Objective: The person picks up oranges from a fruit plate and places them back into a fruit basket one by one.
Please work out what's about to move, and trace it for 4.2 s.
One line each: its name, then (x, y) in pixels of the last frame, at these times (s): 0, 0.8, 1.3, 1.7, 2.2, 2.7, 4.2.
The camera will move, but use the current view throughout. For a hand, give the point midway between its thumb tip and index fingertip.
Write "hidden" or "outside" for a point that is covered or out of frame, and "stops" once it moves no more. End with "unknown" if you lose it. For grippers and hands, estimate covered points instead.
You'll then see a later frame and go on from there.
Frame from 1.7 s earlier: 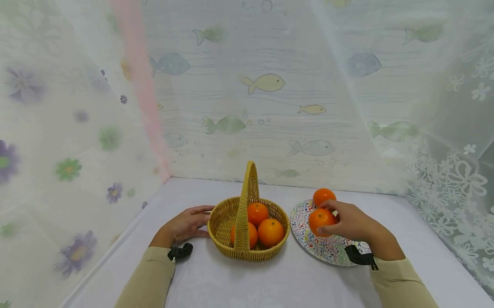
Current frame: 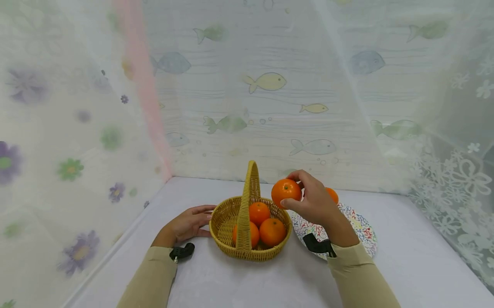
large orange: (286, 193) (275, 203) (269, 209) (265, 211) (260, 209) (253, 212) (248, 222)
medium orange: (246, 234) (246, 234) (246, 234) (246, 234) (242, 234) (233, 233) (225, 223)
right hand: (282, 190) (271, 200) (265, 207) (262, 209) (256, 205) (250, 209) (247, 219)

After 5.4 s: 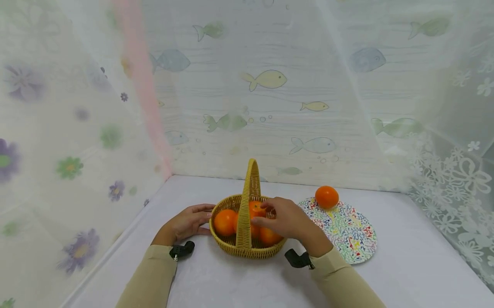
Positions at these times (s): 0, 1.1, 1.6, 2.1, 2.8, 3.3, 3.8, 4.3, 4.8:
small orange: (326, 197) hidden (326, 197) (326, 197) (321, 200) (318, 201) (314, 198) (308, 196) (301, 192)
right hand: (254, 214) (300, 190) (320, 190) (321, 197) (319, 199) (316, 199) (312, 196) (306, 193) (299, 192)

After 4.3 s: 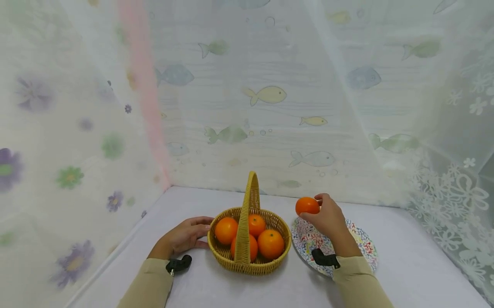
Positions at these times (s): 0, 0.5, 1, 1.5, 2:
small orange: (307, 208) (300, 204) (291, 207) (281, 211) (275, 214)
right hand: (306, 206) (299, 204) (290, 207) (281, 214) (275, 218)

